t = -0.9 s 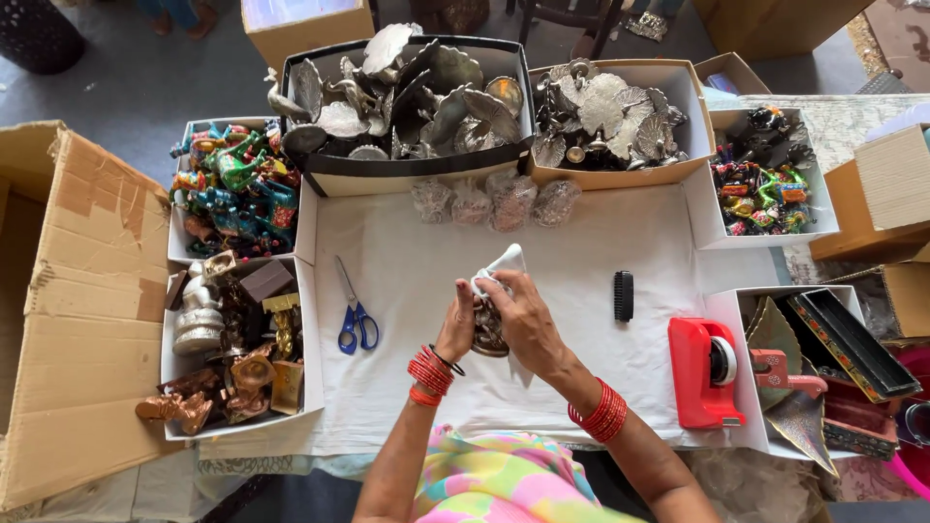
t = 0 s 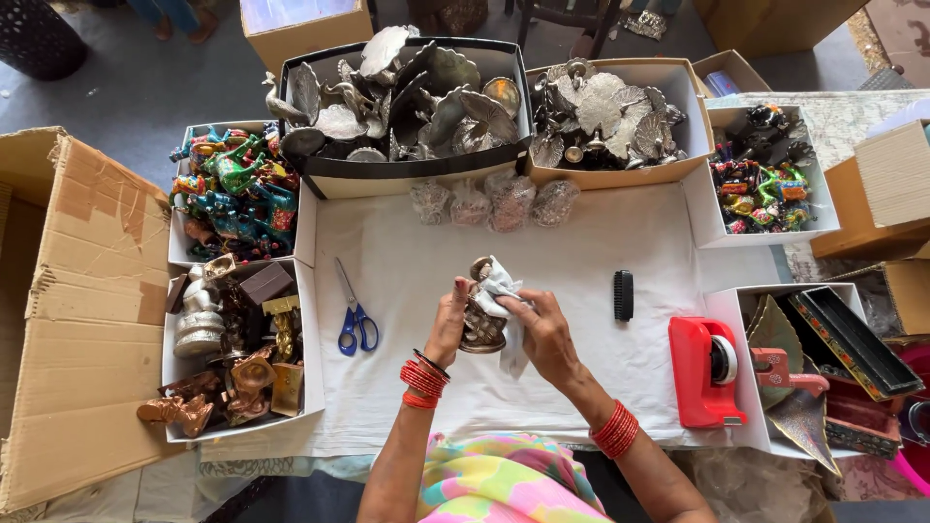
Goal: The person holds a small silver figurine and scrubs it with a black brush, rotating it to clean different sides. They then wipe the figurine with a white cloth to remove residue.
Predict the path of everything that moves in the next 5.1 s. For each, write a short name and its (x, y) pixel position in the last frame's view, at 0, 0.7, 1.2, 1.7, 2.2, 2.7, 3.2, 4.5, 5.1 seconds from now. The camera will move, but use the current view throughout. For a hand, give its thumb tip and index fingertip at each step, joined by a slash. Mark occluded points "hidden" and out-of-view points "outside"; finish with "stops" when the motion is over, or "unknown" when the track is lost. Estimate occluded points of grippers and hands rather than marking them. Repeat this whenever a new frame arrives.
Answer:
small silver figurine: (482, 312) (493, 321) (485, 319) (491, 327) (496, 328) (490, 326) (488, 326) (481, 307) (488, 314)
white wiping cloth: (506, 308) (518, 298) (498, 303) (520, 307) (517, 304) (512, 298) (523, 300) (509, 356) (513, 340)
left hand: (456, 279)/(488, 287) (465, 287)/(494, 296) (460, 285)/(483, 299) (472, 292)/(482, 310) (486, 291)/(494, 301) (491, 294)/(482, 304) (498, 302)/(491, 302) (455, 282)/(477, 283) (466, 289)/(487, 293)
right hand: (518, 322)/(503, 297) (529, 294)/(518, 283) (515, 332)/(497, 321) (528, 281)/(530, 267) (522, 287)/(514, 274) (525, 294)/(513, 283) (526, 295)/(512, 288) (513, 312)/(510, 302) (518, 294)/(517, 284)

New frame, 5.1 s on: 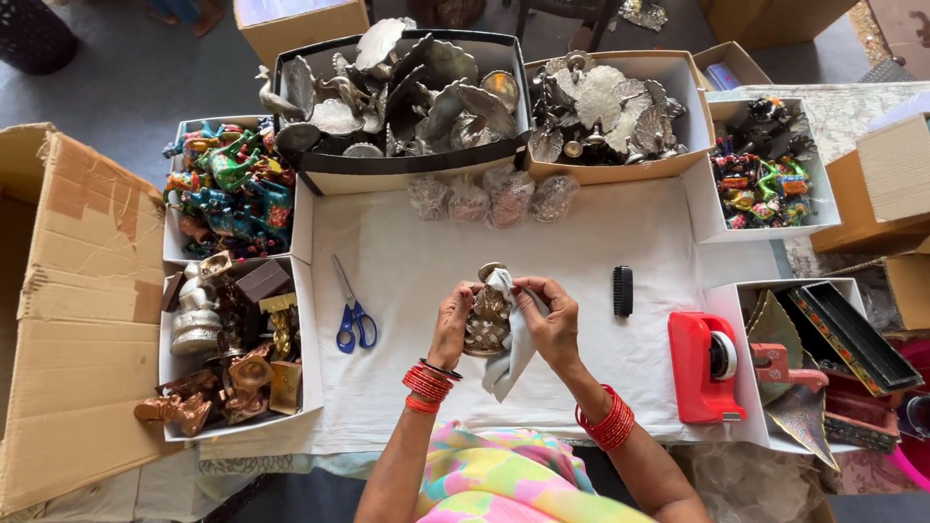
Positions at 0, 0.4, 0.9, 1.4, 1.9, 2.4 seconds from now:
small silver figurine: (487, 314) (478, 302) (477, 299) (474, 303) (476, 300) (472, 295)
white wiping cloth: (511, 340) (500, 334) (496, 328) (510, 342) (499, 346) (488, 322)
left hand: (464, 288)/(486, 292) (448, 283)/(470, 280) (446, 285)/(469, 279) (436, 285)/(464, 277) stops
right hand: (517, 294)/(516, 283) (505, 314)/(500, 305) (501, 320)/(489, 312) (523, 306)/(512, 298) (501, 335)/(501, 332) (489, 347)/(477, 338)

